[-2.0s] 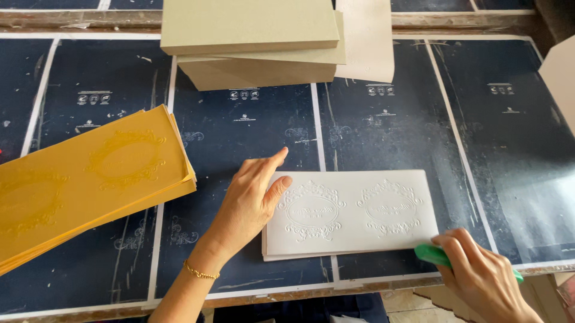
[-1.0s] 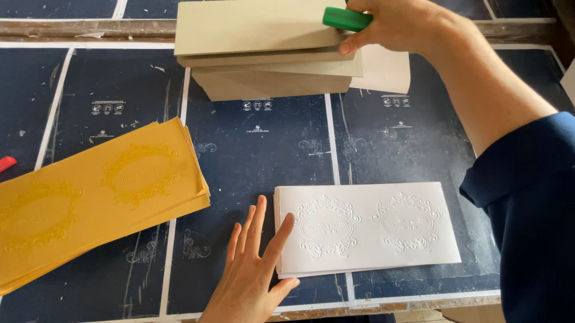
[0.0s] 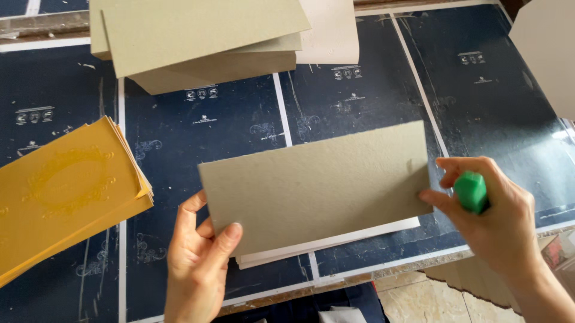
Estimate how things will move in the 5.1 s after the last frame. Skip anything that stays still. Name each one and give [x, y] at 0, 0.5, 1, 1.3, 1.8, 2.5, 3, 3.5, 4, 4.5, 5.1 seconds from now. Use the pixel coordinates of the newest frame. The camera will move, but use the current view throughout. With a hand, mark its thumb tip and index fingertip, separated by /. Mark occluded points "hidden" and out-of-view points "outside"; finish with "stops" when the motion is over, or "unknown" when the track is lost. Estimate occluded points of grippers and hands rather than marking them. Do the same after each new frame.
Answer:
green plastic folding tool: [472, 193] [440, 196] [443, 194] [443, 192] [391, 169] [249, 211] [276, 203] [401, 91] [471, 32] [510, 124] [397, 137]
grey cardboard panel: [316, 187] [322, 201] [327, 201] [329, 200] [318, 204] [323, 204] [323, 204] [323, 204] [323, 204] [323, 204] hidden
embossed white-and-gold sheet: [328, 29] [328, 29] [328, 29] [328, 29] [328, 29] [328, 29] [328, 29] [328, 29] [387, 15] [371, 201] [326, 204]
left hand: [234, 225]/[216, 191] [240, 231]/[237, 202] [240, 230]/[240, 204] [241, 230]/[238, 200] [240, 232]/[243, 199] [243, 235]/[240, 207] [243, 234]/[231, 191] [245, 237]/[247, 205] [218, 229]/[229, 212] [261, 217]/[271, 205] [217, 235]/[208, 203]
right hand: [419, 200]/[430, 178] [413, 204]/[413, 191] [417, 200]/[414, 189] [418, 200]/[416, 190] [396, 189]/[376, 162] [275, 223]/[266, 193] [295, 213]/[292, 189] [377, 61]/[384, 72] [432, 27]/[449, 25] [484, 178]/[498, 161] [386, 152]/[384, 135]

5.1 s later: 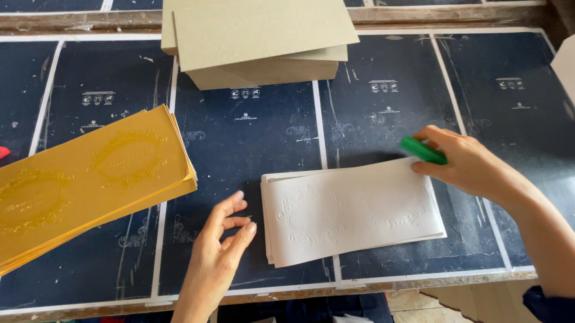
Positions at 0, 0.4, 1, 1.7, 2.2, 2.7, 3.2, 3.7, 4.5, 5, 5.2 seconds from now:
green plastic folding tool: [429, 153] [463, 190] [368, 36] [488, 216] [457, 207] [463, 207] [455, 212] [335, 213] [315, 181] [301, 192] [427, 177]
grey cardboard panel: [262, 27] [262, 27] [262, 22] [347, 200] [347, 204] [355, 202] [353, 204] stops
left hand: [251, 225]/[243, 194] [278, 215]/[263, 175] [286, 252]/[277, 208] [273, 222]/[251, 195] [265, 225]/[266, 195] [269, 218]/[271, 191] [269, 218]/[272, 193] [275, 221]/[283, 193] [273, 222]/[262, 178] [274, 222]/[261, 173] [273, 222]/[270, 173]
right hand: [417, 167]/[416, 150] [440, 191]/[440, 186] [351, 45]/[355, 27] [449, 223]/[459, 217] [434, 218]/[433, 211] [441, 219]/[442, 208] [437, 217]/[451, 226] [359, 233]/[341, 197] [325, 199]/[326, 170] [315, 211]/[315, 180] [421, 186]/[426, 166]

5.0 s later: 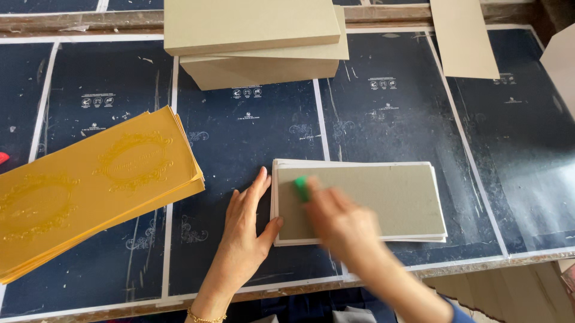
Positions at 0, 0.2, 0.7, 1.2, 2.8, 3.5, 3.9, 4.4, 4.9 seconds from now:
green plastic folding tool: [304, 190] [425, 172] [468, 265] [505, 266] [465, 55] [463, 186] [420, 233] [333, 16] [379, 66]
stack of embossed white-and-gold cards: hidden hidden [358, 211] [373, 223] [67, 198] [78, 192] stops
grey cardboard panel: [252, 20] [252, 20] [252, 20] [252, 20] [252, 20] [252, 20] [252, 20] [247, 12] [263, 26]
embossed white-and-gold sheet: [464, 34] [464, 34] [464, 34] [464, 34] [456, 9] [368, 119] [337, 208] [346, 221] [346, 221]
left hand: [279, 220]/[265, 172] [278, 220]/[274, 172] [349, 196]/[342, 169] [265, 299]/[301, 212] [5, 220]/[7, 236] [258, 190]/[269, 171] [255, 199]/[257, 176] [258, 219]/[256, 190] [243, 207]/[249, 182]
right hand: [318, 208]/[317, 177] [420, 181]/[424, 161] [421, 273]/[446, 216] [465, 252]/[468, 224] [438, 52]/[463, 44] [425, 191]/[437, 172] [388, 242]/[393, 233] [325, 48]/[341, 14] [366, 55]/[361, 59]

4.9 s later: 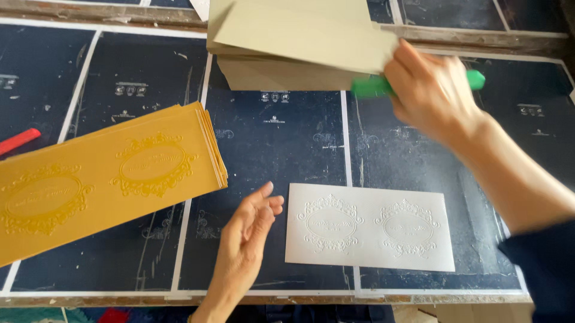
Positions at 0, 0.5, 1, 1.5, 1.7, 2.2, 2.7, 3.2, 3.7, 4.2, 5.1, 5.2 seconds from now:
green plastic folding tool: [416, 84] [516, 290] [490, 244] [466, 236] [469, 236] [470, 237] [463, 232] [387, 203] [353, 202] [432, 98] [477, 80] [481, 173]
grey cardboard panel: [307, 34] [400, 193] [383, 232] [368, 227] stops
embossed white-and-gold sheet: hidden hidden hidden hidden hidden [419, 60] [419, 60] [419, 60] [419, 60] [419, 60] [436, 58] [410, 109]
left hand: [268, 209]/[273, 185] [277, 215]/[298, 185] [308, 231]/[297, 209] [292, 231]/[294, 207] [289, 232]/[295, 210] [289, 233]/[295, 210] [290, 233]/[298, 209] [286, 238]/[284, 198] [287, 237]/[281, 189] [289, 239]/[290, 191] stops
right hand: [403, 73]/[399, 76] [465, 281]/[476, 261] [464, 251]/[472, 246] [444, 249]/[460, 248] [449, 249]/[458, 244] [453, 249]/[462, 246] [449, 250]/[466, 244] [393, 231]/[395, 199] [358, 224]/[358, 194] [412, 102]/[437, 103] [463, 88]/[481, 84] [460, 160]/[472, 166]

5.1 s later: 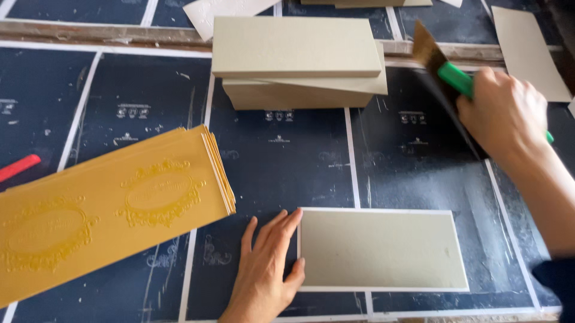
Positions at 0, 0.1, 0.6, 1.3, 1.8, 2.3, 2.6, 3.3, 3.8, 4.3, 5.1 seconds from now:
green plastic folding tool: [481, 96] [490, 190] [436, 311] [386, 52] [377, 48] [508, 284] [510, 263] [484, 261] [485, 257] [341, 242] [444, 205]
grey cardboard panel: [295, 44] [295, 44] [295, 44] [295, 44] [297, 42] [375, 217] [392, 239] [383, 249] stops
embossed white-and-gold sheet: [440, 76] [419, 129] [386, 259] [404, 286] [404, 286] [404, 286] [404, 286] hidden hidden hidden hidden
left hand: [299, 262]/[300, 212] [298, 262]/[299, 213] [284, 252]/[293, 211] [289, 251]/[298, 214] [288, 250]/[297, 219] [280, 235]/[284, 210] [317, 258]/[298, 223] [302, 261]/[308, 237] [300, 261]/[306, 235] [308, 282]/[307, 238] [303, 276]/[307, 239]
right hand: [467, 104]/[484, 100] [468, 177]/[481, 183] [407, 300]/[407, 285] [366, 86]/[378, 35] [371, 65]/[386, 60] [457, 260]/[469, 251] [478, 268]/[479, 258] [465, 270]/[468, 267] [468, 267]/[472, 266] [375, 266]/[357, 233] [429, 218]/[436, 202]

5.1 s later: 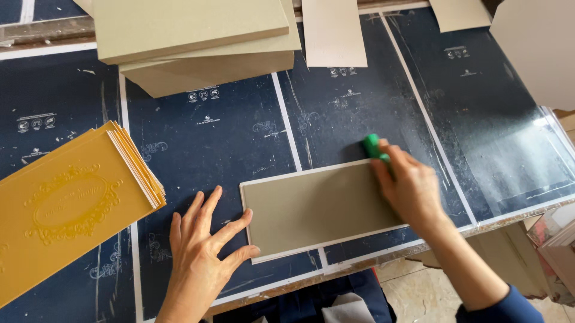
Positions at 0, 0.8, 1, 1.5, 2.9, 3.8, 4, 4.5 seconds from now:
green plastic folding tool: [377, 151] [369, 86] [322, 25] [376, 28] outside [442, 196] [430, 190] [426, 192]
grey cardboard panel: [191, 20] [191, 20] [191, 20] [191, 20] [190, 8] [331, 206] stops
embossed white-and-gold sheet: [333, 30] [333, 30] [320, 3] outside [319, 206] hidden hidden hidden
left hand: [255, 250]/[251, 214] [258, 253]/[255, 225] [249, 243]/[256, 224] [238, 241]/[238, 217] [257, 244]/[247, 205] [262, 232]/[246, 217] [256, 236]/[249, 214] [251, 236]/[249, 208]
right hand: [366, 166]/[370, 150] [373, 96]/[371, 83] [313, 36]/[337, 27] [355, 31]/[366, 25] [267, 25]/outside [417, 204]/[415, 190] [411, 206]/[410, 194] [412, 204]/[416, 200]

